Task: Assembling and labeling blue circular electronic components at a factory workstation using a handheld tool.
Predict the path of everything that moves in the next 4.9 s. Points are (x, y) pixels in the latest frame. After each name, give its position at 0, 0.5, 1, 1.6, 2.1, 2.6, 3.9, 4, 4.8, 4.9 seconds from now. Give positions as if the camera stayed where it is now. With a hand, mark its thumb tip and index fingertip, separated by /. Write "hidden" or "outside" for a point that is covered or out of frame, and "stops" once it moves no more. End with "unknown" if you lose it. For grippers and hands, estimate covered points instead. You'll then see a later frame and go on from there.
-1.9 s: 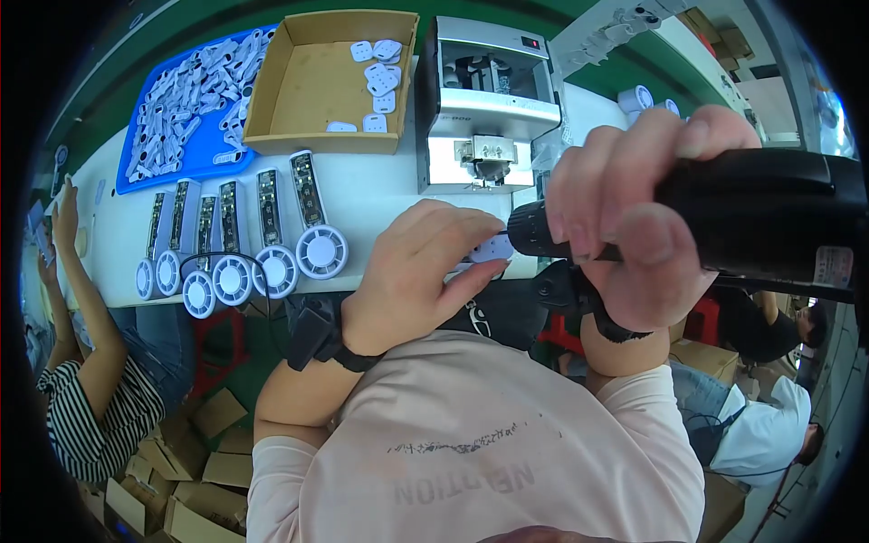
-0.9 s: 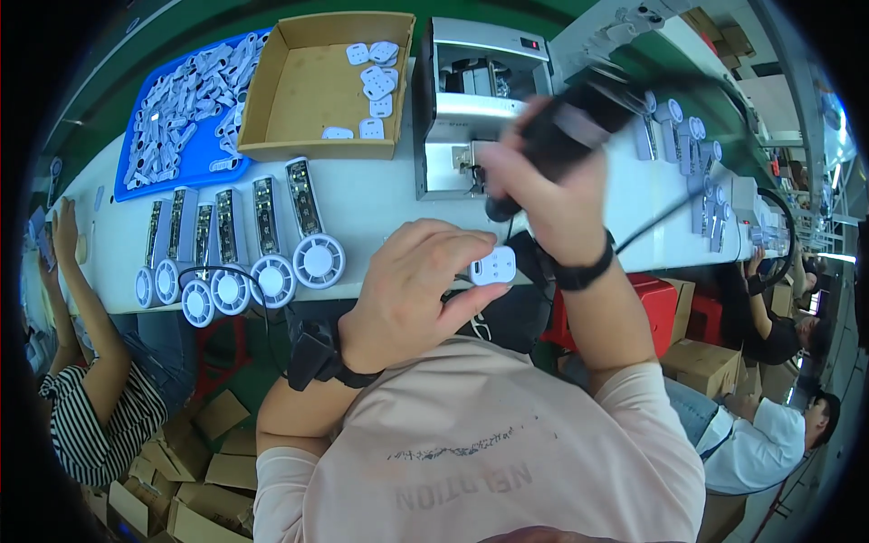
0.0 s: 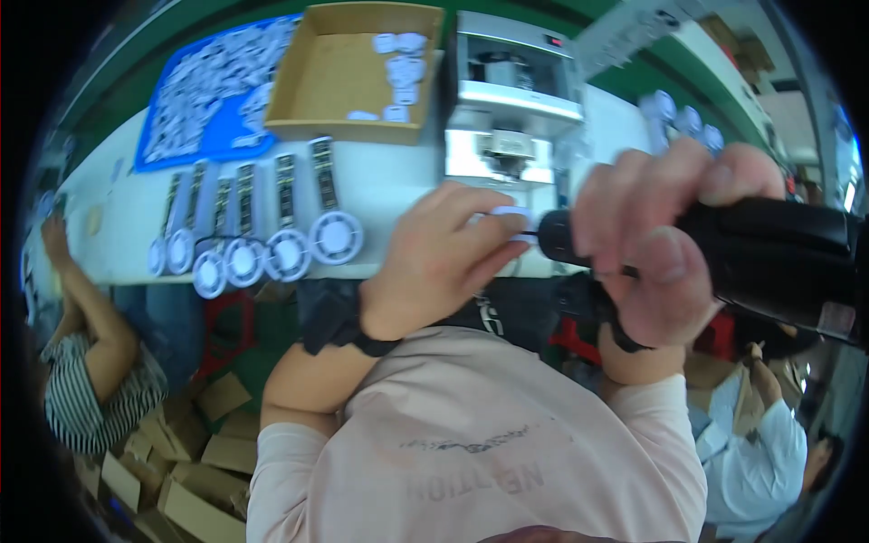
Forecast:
black electric screwdriver: (713, 247) (734, 225) (730, 229) (727, 290) (670, 261) (702, 217) (569, 195) (570, 196) (709, 196) (674, 158)
lavender handheld fan: (492, 228) (503, 234) (517, 241) (197, 88) (119, 215) hidden hidden hidden hidden hidden
lavender handheld fan: hidden hidden hidden hidden hidden (683, 135) (506, 222) (508, 223) (488, 249) (476, 242)
small lavender end cap: hidden hidden hidden hidden hidden hidden (493, 209) (500, 212) (490, 250) (478, 242)
right hand: (674, 249)/(721, 160) (622, 238)/(681, 135) (704, 226)/(722, 166) (751, 303)/(757, 249) (674, 262)/(676, 210) (673, 206)/(683, 207) (525, 242)/(540, 184) (525, 240)/(536, 183) (662, 200)/(685, 152) (576, 138)/(621, 97)

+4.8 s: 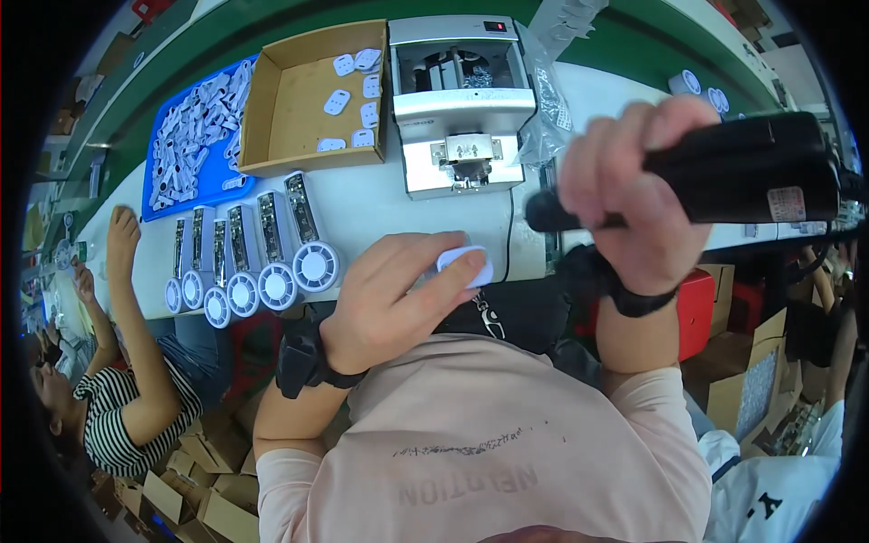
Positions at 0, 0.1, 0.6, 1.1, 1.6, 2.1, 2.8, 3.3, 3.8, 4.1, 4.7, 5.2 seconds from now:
black electric screwdriver: (693, 176) (636, 135) (636, 164) (573, 271) (653, 211) (594, 141) (635, 252) (632, 237) (631, 261) (636, 274) (661, 276) (662, 237)
lavender handheld fan: (455, 269) (443, 263) (435, 259) (446, 266) (443, 263) (438, 257) (449, 242) (450, 243) (442, 257) stops
small lavender end cap: (464, 266) (451, 260) (461, 246) (471, 255) (470, 253) (464, 246) (470, 233) stops
left hand: (465, 296)/(482, 260) (457, 286)/(466, 248) (474, 262)/(466, 221) (479, 268)/(474, 234) (485, 281)/(469, 243) (477, 269)/(461, 237) (482, 261)/(482, 235) (477, 256)/(475, 230) stops
right hand: (626, 193)/(653, 123) (506, 137)/(552, 73) (580, 151)/(593, 84) (510, 314)/(527, 124) (643, 232)/(710, 103) (513, 142)/(536, 87) (604, 266)/(627, 88) (603, 251)/(597, 48) (625, 274)/(613, 56) (625, 293)/(622, 67) (677, 288)/(660, 96) (691, 244)/(660, 87)

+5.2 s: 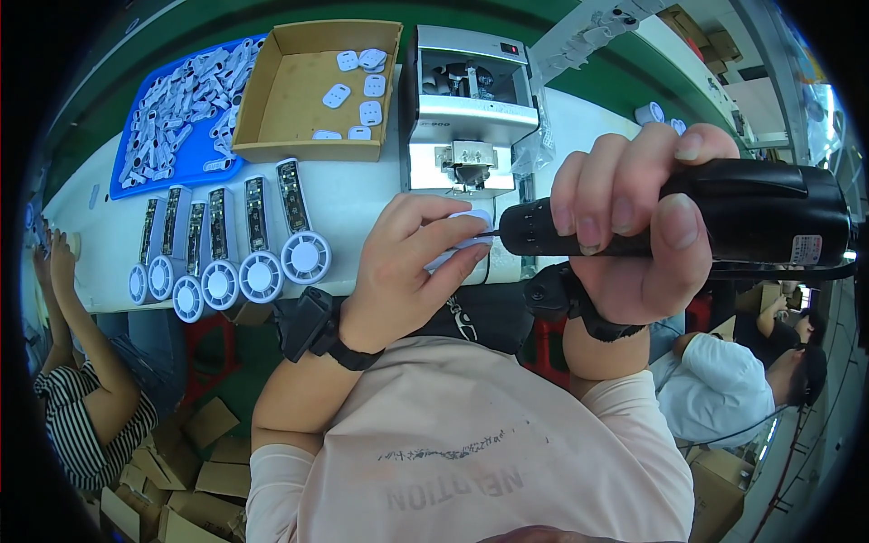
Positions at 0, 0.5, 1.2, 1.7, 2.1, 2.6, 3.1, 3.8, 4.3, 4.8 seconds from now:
black electric screwdriver: (686, 217) (686, 216) (670, 245) (597, 104) (570, 150) (669, 236) (636, 224) (619, 252) (662, 144) (697, 155)
lavender handheld fan: (445, 250) (446, 249) (461, 243) (432, 271) (432, 262) (435, 258) (455, 253) (79, 281) hidden hidden
small lavender end cap: (469, 230) (469, 229) (479, 233) (453, 264) (456, 255) (462, 246) (471, 243) hidden hidden hidden
right hand: (703, 221)/(691, 129) (690, 218)/(684, 125) (621, 254)/(655, 149) (535, 94)/(556, 57) (507, 151)/(523, 113) (708, 302)/(710, 158) (650, 275)/(665, 156) (583, 264)/(591, 242) (643, 154)/(658, 156) (681, 155)/(692, 155)

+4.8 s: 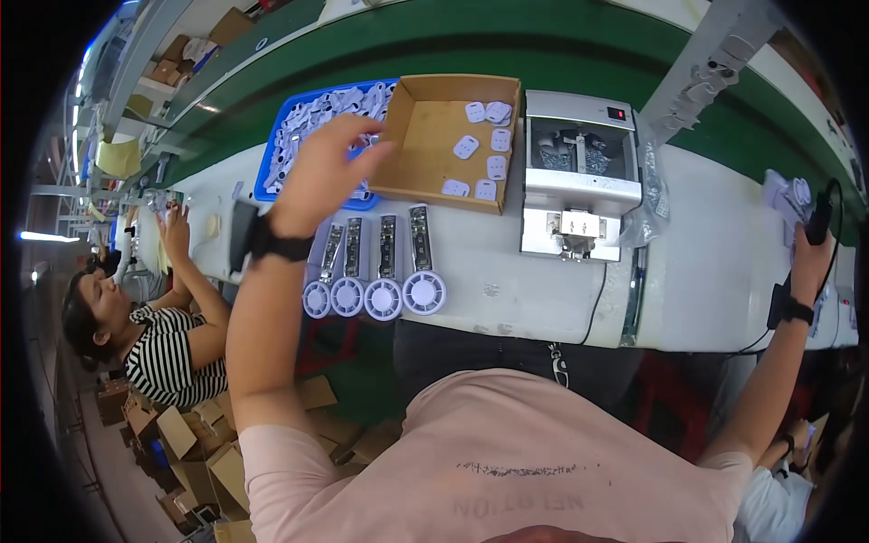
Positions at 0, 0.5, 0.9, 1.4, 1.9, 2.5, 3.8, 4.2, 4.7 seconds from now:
black electric screwdriver: (817, 224) (698, 327) (604, 271) (600, 269) (735, 279) (674, 248) (676, 224) (674, 249) (614, 354)
lavender handheld fan: hidden (598, 316) (543, 287) (545, 285) (527, 307) (529, 308) (531, 313) (534, 313) (539, 317)
small lavender end cap: (466, 147) (454, 136) (521, 280) (550, 278) (547, 308) (550, 306) (556, 313) (559, 313) (563, 314)
left hand: (386, 150)/(383, 128) (449, 140)/(464, 124) (536, 290)/(517, 259) (560, 305)/(541, 264) (539, 327)/(542, 291) (547, 322)/(552, 282) (556, 334)/(552, 293) (557, 334)/(553, 294) (564, 338)/(560, 299)
right hand: (803, 223)/(813, 224) (643, 341)/(668, 295) (560, 308)/(567, 264) (556, 311)/(568, 253) (678, 271)/(716, 218) (625, 230)/(647, 192) (619, 217)/(662, 161) (624, 238)/(645, 192) (594, 418)/(650, 273)

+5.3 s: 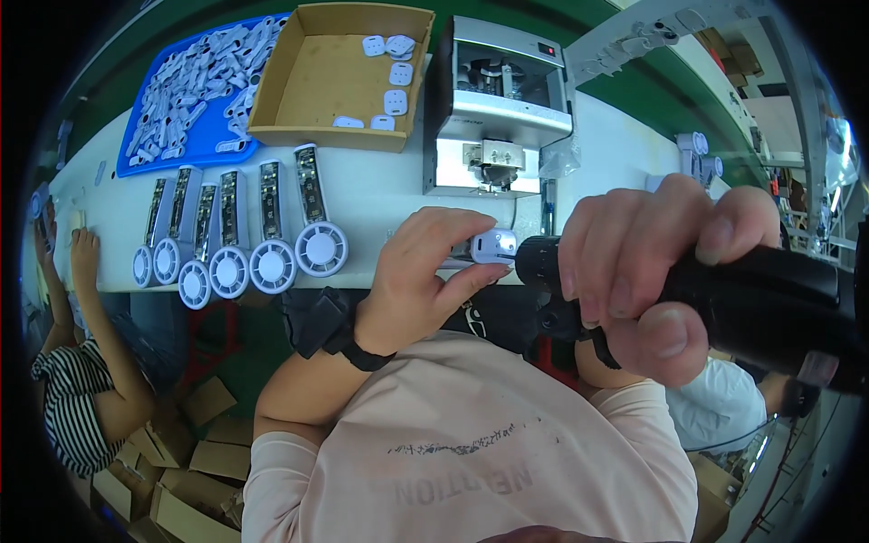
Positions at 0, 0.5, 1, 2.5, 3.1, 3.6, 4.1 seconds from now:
black electric screwdriver: (706, 292) (672, 281) (680, 261) (538, 222) (515, 209) (515, 205) (548, 230)
lavender handheld fan: (467, 252) (479, 254) (88, 268) hidden hidden hidden hidden
lavender handheld fan: hidden hidden hidden (481, 229) (482, 231) (483, 238) (478, 250)
small lavender end cap: (395, 102) (395, 102) hidden hidden (358, 99) (516, 231) (502, 249)
left hand: (500, 273)/(493, 226) (495, 280)/(498, 224) (88, 235)/(85, 230) (366, 116)/(385, 96) (328, 120)/(335, 82) (468, 265)/(509, 243) (482, 279)/(514, 265)
right hand: (678, 346)/(722, 214) (727, 330)/(744, 246) (667, 248)/(669, 247) (512, 255)/(527, 205) (494, 260)/(500, 191) (493, 264)/(495, 192) (514, 273)/(514, 218)

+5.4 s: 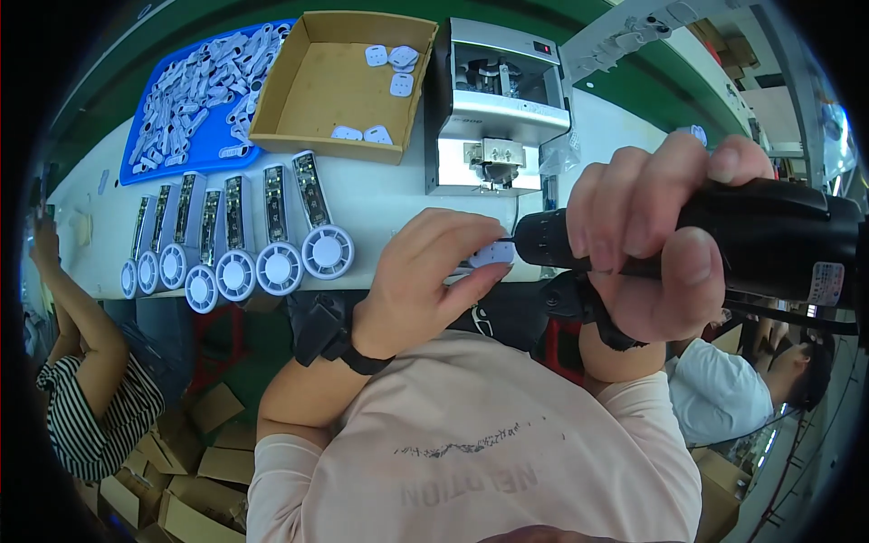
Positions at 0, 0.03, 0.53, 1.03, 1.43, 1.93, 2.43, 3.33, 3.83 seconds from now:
black electric screwdriver: (699, 242) (698, 240) (683, 273) (613, 150) (710, 273) (665, 280) (694, 286) (697, 157) (715, 174)
lavender handheld fan: (471, 261) (471, 262) (478, 270) (468, 268) (466, 268) (472, 259) (454, 252) hidden hidden
small lavender end cap: (493, 252) (493, 254) (499, 264) (486, 263) (490, 258) (489, 252) (466, 241) hidden hidden
left hand: (494, 270)/(495, 232) (495, 270)/(495, 232) (507, 288)/(502, 246) (491, 285)/(485, 256) (496, 283)/(495, 240) (490, 273)/(490, 229) (444, 288)/(444, 223) (83, 256)/(80, 246) (273, 132)/(277, 111)
right hand: (701, 268)/(727, 140) (695, 263)/(720, 134) (676, 315)/(734, 214) (527, 141)/(562, 103) (746, 278)/(778, 195) (650, 321)/(695, 206) (723, 273)/(736, 218) (681, 169)/(687, 174) (700, 181)/(710, 181)

